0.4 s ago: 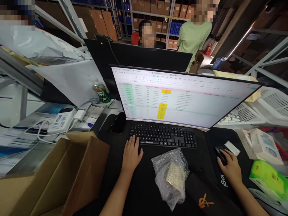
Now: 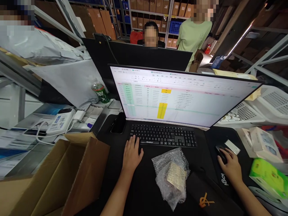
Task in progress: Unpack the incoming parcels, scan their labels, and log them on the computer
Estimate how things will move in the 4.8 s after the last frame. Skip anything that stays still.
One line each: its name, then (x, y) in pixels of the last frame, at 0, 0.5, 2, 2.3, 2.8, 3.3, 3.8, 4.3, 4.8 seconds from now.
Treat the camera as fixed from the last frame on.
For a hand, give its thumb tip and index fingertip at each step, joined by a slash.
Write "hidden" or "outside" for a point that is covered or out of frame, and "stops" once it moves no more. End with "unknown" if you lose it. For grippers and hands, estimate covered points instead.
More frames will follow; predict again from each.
bubble-wrapped gold item: (172, 177) (172, 177) (175, 182) (159, 214) outside outside outside outside outside
black pouch with gold logo: (210, 194) (210, 194) (208, 192) outside (205, 192) (250, 190) outside hidden hidden
left hand: (140, 148)/(138, 138) (140, 147)/(138, 138) (178, 187)/(170, 178) outside/(161, 196) outside/(198, 215) outside/(241, 199) outside/(261, 202) outside/(217, 203) outside/(196, 208)
right hand: (218, 156)/(219, 150) (219, 156)/(220, 150) outside/(222, 208) outside outside outside outside outside outside

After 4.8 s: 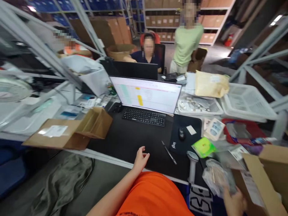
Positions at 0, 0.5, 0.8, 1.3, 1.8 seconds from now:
left hand: (142, 148)/(140, 145) (95, 133)/(78, 131) (95, 130)/(92, 126) (94, 131)/(93, 127) unknown
right hand: (224, 183)/(231, 179) (192, 162)/(200, 154) (170, 160)/(175, 155) (168, 167)/(171, 161) (169, 156)/(171, 150)

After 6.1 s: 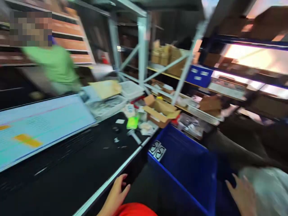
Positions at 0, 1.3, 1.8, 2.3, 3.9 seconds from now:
right hand: (212, 170)/(213, 166) (107, 142)/(109, 137) (56, 196)/(53, 194) unknown

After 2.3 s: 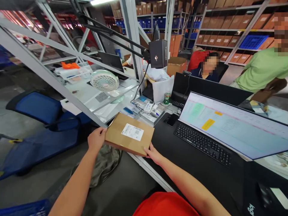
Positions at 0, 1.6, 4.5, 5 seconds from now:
sealed cardboard parcel with labels: (130, 134) (212, 176) (257, 188) (257, 188)
left hand: (105, 130)/(105, 131) (199, 151)/(194, 151) (267, 179)/(256, 178) (265, 179)/(256, 177)
right hand: (144, 148)/(146, 140) outside outside outside

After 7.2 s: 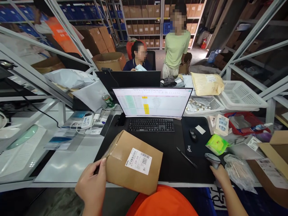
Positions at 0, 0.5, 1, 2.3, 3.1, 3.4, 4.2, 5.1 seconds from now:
sealed cardboard parcel with labels: (134, 163) (122, 169) (119, 163) (120, 159) stops
left hand: (103, 159)/(103, 160) (87, 175)/(88, 180) (107, 150)/(106, 150) (138, 136)/(138, 128) stops
right hand: (212, 164)/(213, 162) (189, 152)/(192, 144) (158, 137)/(158, 130) (151, 128)/(153, 122) (151, 128)/(153, 122) (151, 128)/(153, 122) (151, 128)/(153, 122) (152, 131)/(152, 126)

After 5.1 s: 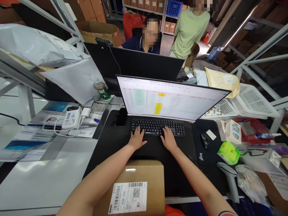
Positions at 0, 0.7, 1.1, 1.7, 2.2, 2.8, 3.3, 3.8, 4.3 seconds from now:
sealed cardboard parcel with labels: (133, 191) (133, 191) (133, 191) (137, 207) outside outside outside outside outside
gray barcode scanner: (230, 175) (230, 175) (230, 175) (233, 175) outside outside (240, 214) outside (252, 214)
left hand: (145, 141)/(143, 130) (144, 137)/(142, 126) (124, 142)/(121, 136) (102, 209)/(104, 182) (187, 214)/(168, 177) outside/(180, 187) outside/(181, 185) outside/(180, 183) (197, 215)/(182, 181)
right hand: (162, 136)/(162, 128) (164, 154)/(164, 145) (218, 175)/(225, 171) (230, 184)/(226, 179) outside outside outside/(224, 212) outside outside

